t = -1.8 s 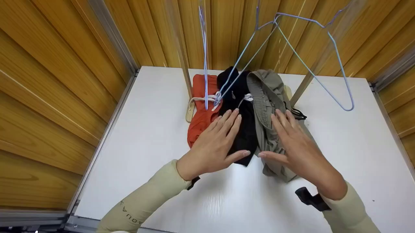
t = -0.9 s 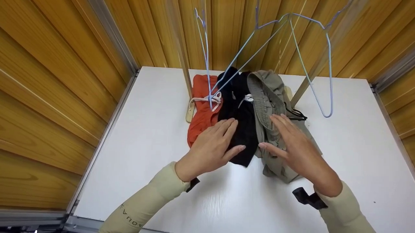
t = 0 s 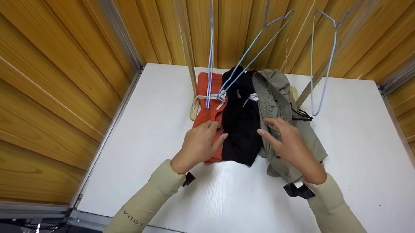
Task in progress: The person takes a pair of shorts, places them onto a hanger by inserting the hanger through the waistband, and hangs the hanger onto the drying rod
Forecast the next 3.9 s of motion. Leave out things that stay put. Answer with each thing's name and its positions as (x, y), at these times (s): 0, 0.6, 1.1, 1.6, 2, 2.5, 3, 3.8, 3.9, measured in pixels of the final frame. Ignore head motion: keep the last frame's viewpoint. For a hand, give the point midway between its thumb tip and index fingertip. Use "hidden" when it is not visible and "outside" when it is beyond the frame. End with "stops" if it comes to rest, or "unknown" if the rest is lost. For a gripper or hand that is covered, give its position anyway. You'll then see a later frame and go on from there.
left hand: (226, 135) (215, 130) (215, 120) (216, 117) (215, 117) (214, 120) (210, 114) (215, 106) (215, 106)
right hand: (265, 128) (247, 129) (244, 130) (244, 130) (245, 131) (245, 131) (245, 131) (244, 127) (243, 126)

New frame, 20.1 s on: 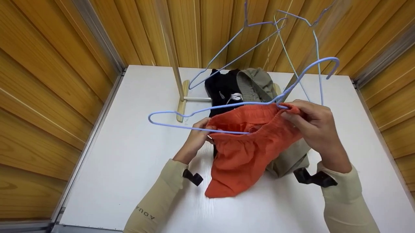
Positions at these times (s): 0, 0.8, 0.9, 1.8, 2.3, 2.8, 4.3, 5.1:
blue wire hanger: (265, 115) (269, 116) (269, 116) (272, 121) (267, 120) (260, 122) (249, 119) (245, 117)
left hand: (221, 127) (200, 116) (200, 116) (193, 110) (201, 114) (208, 118) (213, 132) (208, 124)
right hand: (285, 114) (296, 116) (296, 117) (298, 120) (292, 123) (283, 125) (299, 123) (300, 131)

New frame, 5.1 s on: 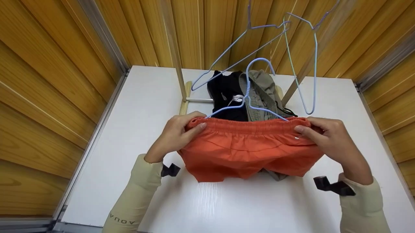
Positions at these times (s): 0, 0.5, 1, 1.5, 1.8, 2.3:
orange-red shorts: (248, 148) (246, 155) (238, 153) (229, 144) (222, 139) (211, 130)
blue wire hanger: (247, 118) (246, 125) (233, 121) (217, 111) (207, 105) (194, 94)
left hand: (210, 125) (213, 133) (207, 131) (195, 122) (187, 118) (173, 111)
right hand: (302, 133) (289, 140) (287, 135) (288, 136) (287, 137) (285, 139)

